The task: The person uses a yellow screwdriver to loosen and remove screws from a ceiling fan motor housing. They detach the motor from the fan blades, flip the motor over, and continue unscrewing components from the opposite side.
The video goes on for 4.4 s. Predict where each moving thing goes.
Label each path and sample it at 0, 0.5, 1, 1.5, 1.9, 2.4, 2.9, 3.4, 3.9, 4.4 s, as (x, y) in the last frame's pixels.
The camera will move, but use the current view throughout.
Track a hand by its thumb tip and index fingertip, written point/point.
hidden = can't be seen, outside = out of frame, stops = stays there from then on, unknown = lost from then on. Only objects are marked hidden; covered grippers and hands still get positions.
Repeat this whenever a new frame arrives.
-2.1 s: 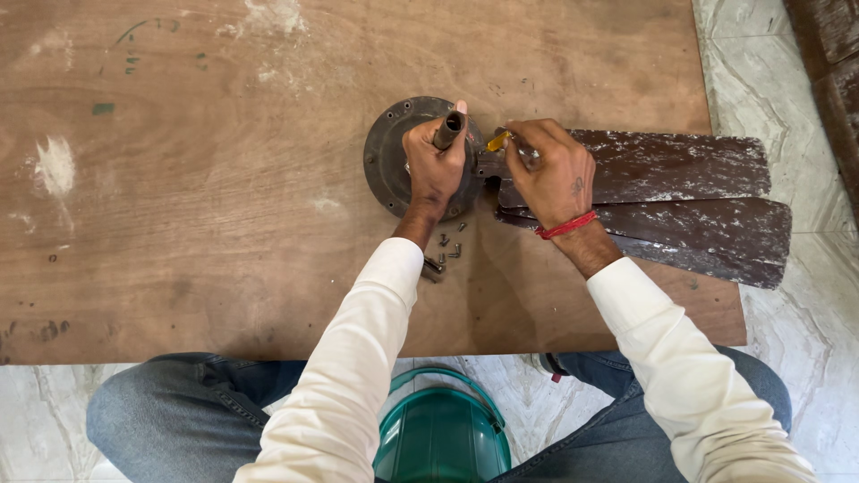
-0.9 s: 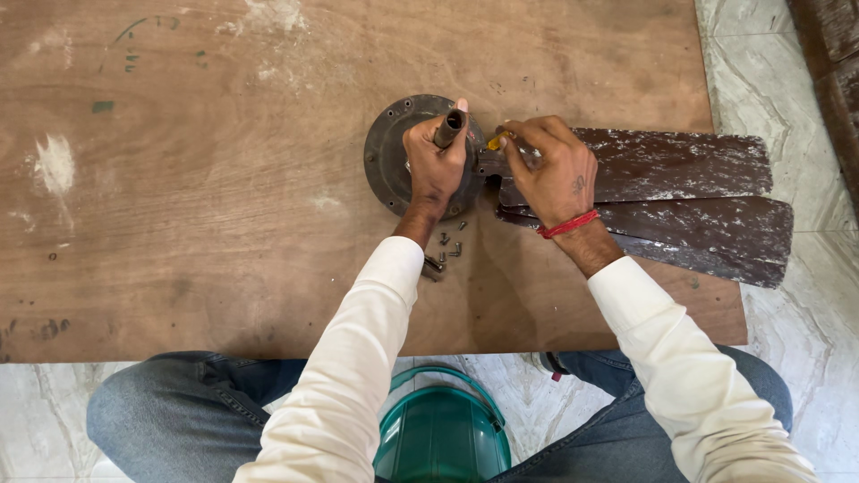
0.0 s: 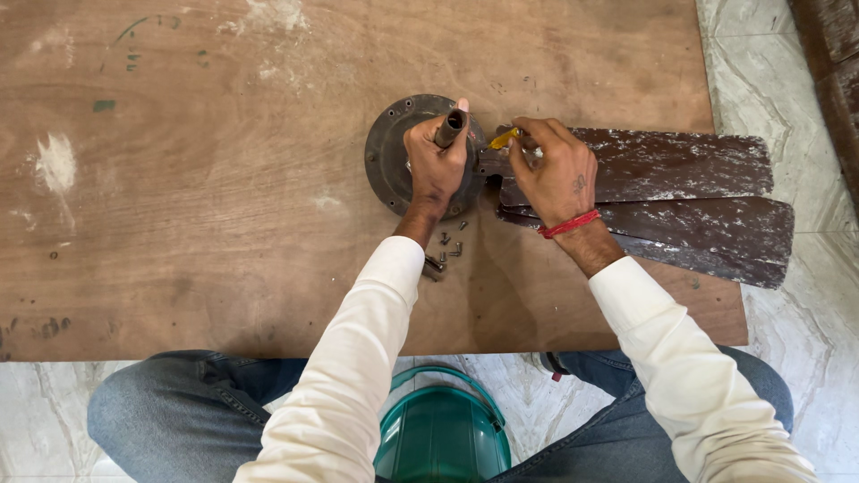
yellow screwdriver: (503, 138) (504, 139) (504, 140) (509, 139) (532, 192) hidden hidden hidden (487, 235) (485, 237)
left hand: (467, 107)/(452, 150) (465, 106)/(450, 148) (467, 105)/(450, 149) (469, 105)/(450, 149) (468, 103)/(450, 148) (435, 85)/(426, 129) (363, 69)/(369, 119) (377, 68)/(386, 115) (411, 65)/(410, 86) (438, 22)/(438, 12)
right hand: (512, 139)/(515, 119) (511, 139)/(514, 117) (513, 143)/(509, 123) (521, 134)/(521, 114) (536, 137)/(532, 123) (514, 197)/(505, 173) (510, 214)/(514, 199) (500, 227)/(498, 216) (487, 241)/(478, 225) (488, 243)/(478, 228)

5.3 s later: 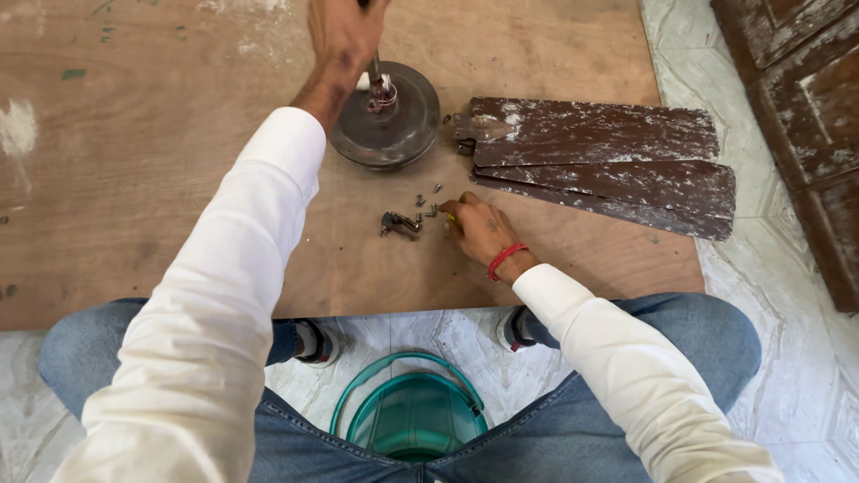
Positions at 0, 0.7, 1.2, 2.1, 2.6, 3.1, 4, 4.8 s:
brown ceiling fan motor with downrod: (384, 115) (387, 115) (391, 123) (396, 129) (397, 130) (397, 124) stops
left hand: outside (399, 21)/(389, 4) (415, 32)/(371, 11) (415, 58)/(383, 24) (414, 45)/(412, 23) (421, 56)/(388, 31) (395, 38)/(368, 20) (405, 49)/(390, 25)

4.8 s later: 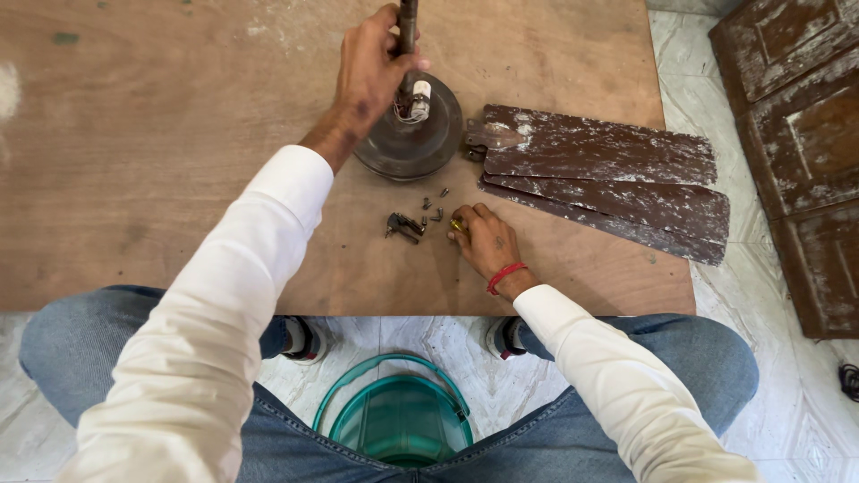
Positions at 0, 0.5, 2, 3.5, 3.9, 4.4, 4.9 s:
yellow screwdriver: (456, 224) (456, 223) (458, 226) (461, 228) (464, 233) (463, 231) (457, 204)
brown ceiling fan motor with downrod: (405, 126) (404, 125) (409, 135) (401, 125) (345, 109) (350, 142) (378, 127)
left hand: (426, 57)/(413, 31) (423, 67)/(419, 15) (434, 78)/(399, 51) (360, 102)/(356, 84) (275, 124)/(272, 118) (303, 163)/(301, 162) (333, 161)/(331, 158)
right hand: (451, 234)/(457, 218) (452, 234)/(458, 219) (452, 235)/(459, 220) (456, 239)/(463, 224) (456, 241)/(464, 228) (460, 240)/(466, 227) (447, 200)/(438, 175)

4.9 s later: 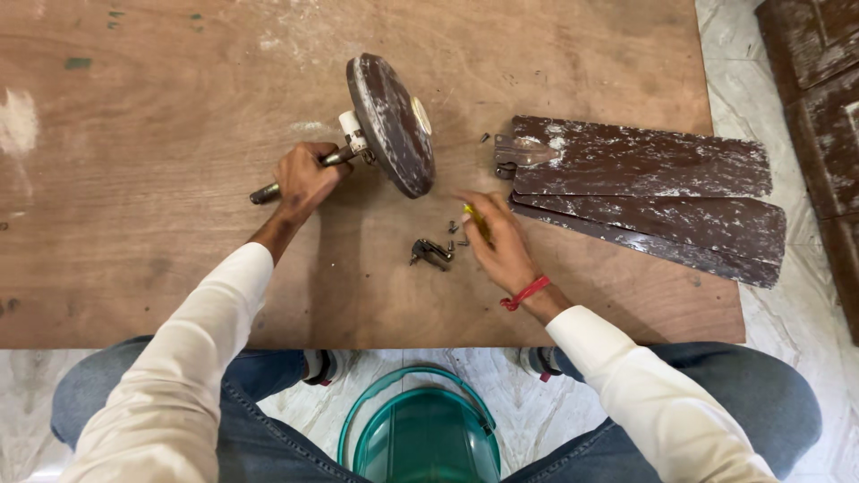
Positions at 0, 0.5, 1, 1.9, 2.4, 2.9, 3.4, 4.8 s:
yellow screwdriver: (475, 219) (465, 223) (455, 227) (456, 211) (460, 207) (468, 203) (473, 179) (477, 171)
brown ceiling fan motor with downrod: (389, 127) (413, 162) (411, 157) (388, 154) stops
left hand: (343, 167)/(341, 162) (357, 170)/(363, 157) (367, 137)/(387, 125) (408, 226)/(359, 137) (409, 229)/(360, 143) (412, 216)/(369, 141) (413, 215)/(382, 155) (411, 217)/(375, 149)
right hand: (464, 215)/(454, 187) (429, 236)/(441, 188) (435, 229)/(436, 180) (466, 229)/(458, 183) (456, 212)/(457, 184) (461, 207)/(465, 185) (464, 181)/(473, 173) (474, 179)/(474, 166)

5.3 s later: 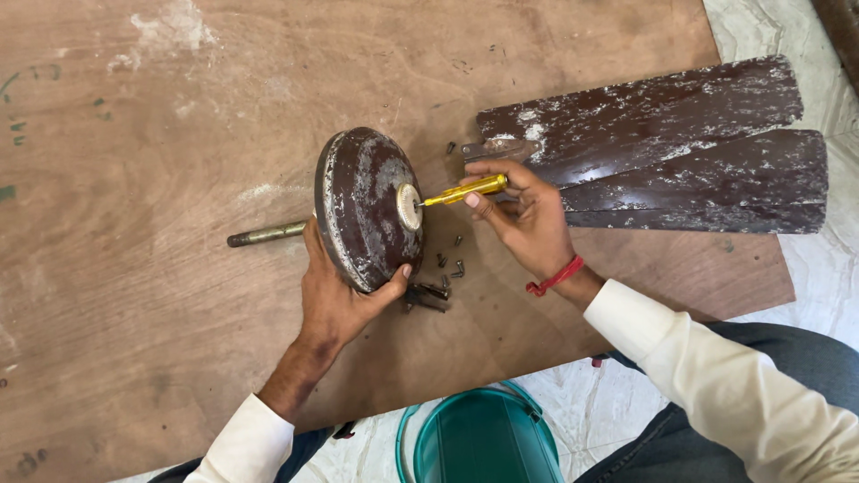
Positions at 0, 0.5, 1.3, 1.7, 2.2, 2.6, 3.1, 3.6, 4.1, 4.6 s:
yellow screwdriver: (464, 190) (462, 203) (456, 201) (456, 202) (454, 205) (456, 205) (455, 208) (461, 205) stops
right hand: (471, 199)/(471, 170) (470, 205)/(465, 191) (457, 211)/(455, 187) (455, 216)/(450, 188) (451, 211)/(450, 190) (451, 221)/(449, 188) (449, 213)/(447, 196) (452, 217)/(453, 196) (454, 222)/(452, 196) (447, 222)/(443, 196)

